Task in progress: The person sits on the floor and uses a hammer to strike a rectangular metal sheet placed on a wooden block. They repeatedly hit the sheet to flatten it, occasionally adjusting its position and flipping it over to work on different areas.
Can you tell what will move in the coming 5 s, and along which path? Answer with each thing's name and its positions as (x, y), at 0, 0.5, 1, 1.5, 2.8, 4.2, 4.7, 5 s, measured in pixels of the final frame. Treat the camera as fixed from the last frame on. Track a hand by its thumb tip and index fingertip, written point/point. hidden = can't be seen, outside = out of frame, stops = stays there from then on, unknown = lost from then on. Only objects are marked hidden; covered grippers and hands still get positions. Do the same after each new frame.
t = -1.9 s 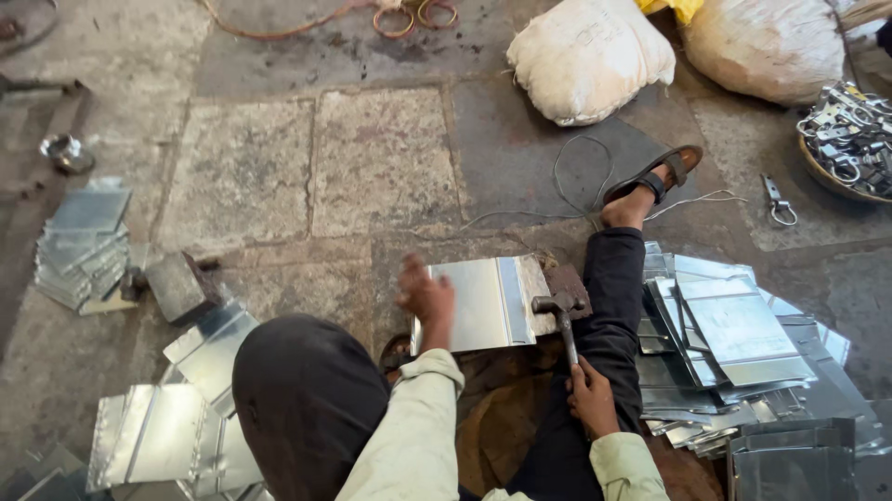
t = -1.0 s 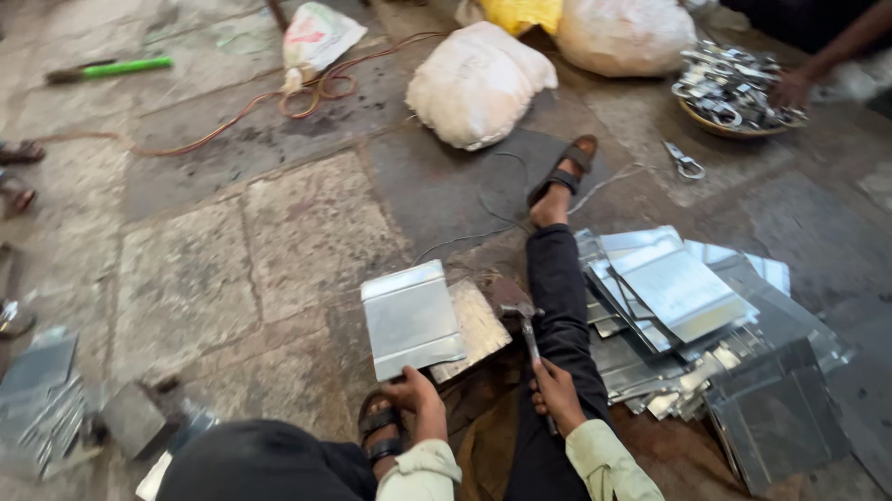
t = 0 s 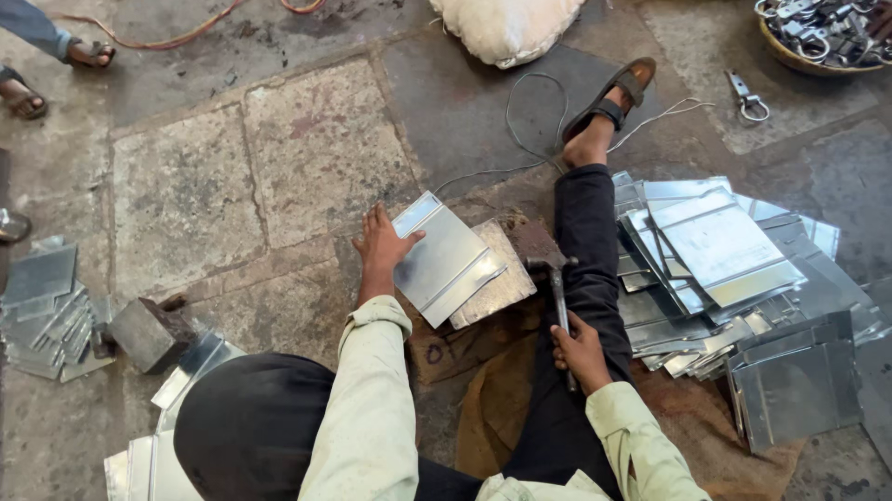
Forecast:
rectangular metal sheet with folded edges: (440, 259) (462, 248) (422, 246) (416, 242) (430, 243) (435, 253) (434, 257) (436, 260)
hammer: (560, 302) (566, 298) (521, 301) (583, 265) (600, 234) (735, 244) (559, 239) (750, 314)
left hand: (424, 236)/(377, 203) (426, 239)/(387, 236) (388, 238)/(359, 246) (382, 232)/(357, 239) (394, 232)/(368, 237) (396, 239)/(369, 237) (396, 242)/(366, 238) (397, 246)/(369, 243)
right hand: (553, 328)/(556, 310) (556, 315)/(556, 304) (522, 331)/(530, 324) (590, 322)/(560, 322) (599, 292)/(580, 310) (669, 283)/(634, 279) (572, 282)/(563, 299) (652, 313)/(621, 280)

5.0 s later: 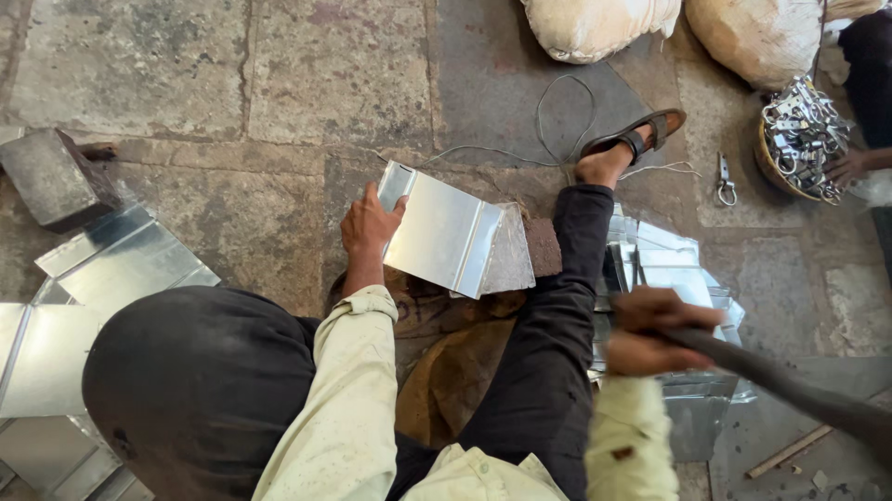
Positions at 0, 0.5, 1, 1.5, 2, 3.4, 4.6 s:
hammer: (774, 379) (729, 243) (562, 246) (521, 251) (538, 240) (531, 267) (586, 219)
left hand: (407, 201)/(373, 186) (402, 201)/(371, 186) (402, 200)/(369, 185) (402, 201)/(367, 189) (400, 206)/(366, 194) (409, 224)/(359, 204) (427, 231)/(385, 201)
right hand: (684, 353)/(652, 313) (680, 296)/(634, 297) (567, 287)/(552, 307) (532, 277)/(528, 283) (543, 267)/(538, 281) (535, 298)/(521, 310) (576, 262)/(572, 269)

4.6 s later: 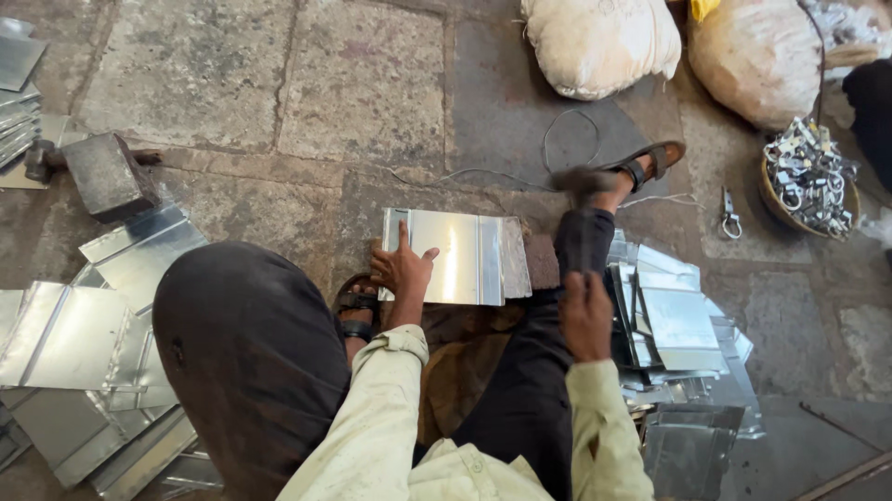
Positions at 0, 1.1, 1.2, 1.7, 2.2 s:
hammer: (584, 237) (527, 259) (566, 233) (548, 244) (522, 272)
right hand: (574, 277)/(571, 285) (530, 290)/(532, 301) (560, 285)/(552, 299) (553, 273)/(543, 291) (536, 302)/(533, 307)

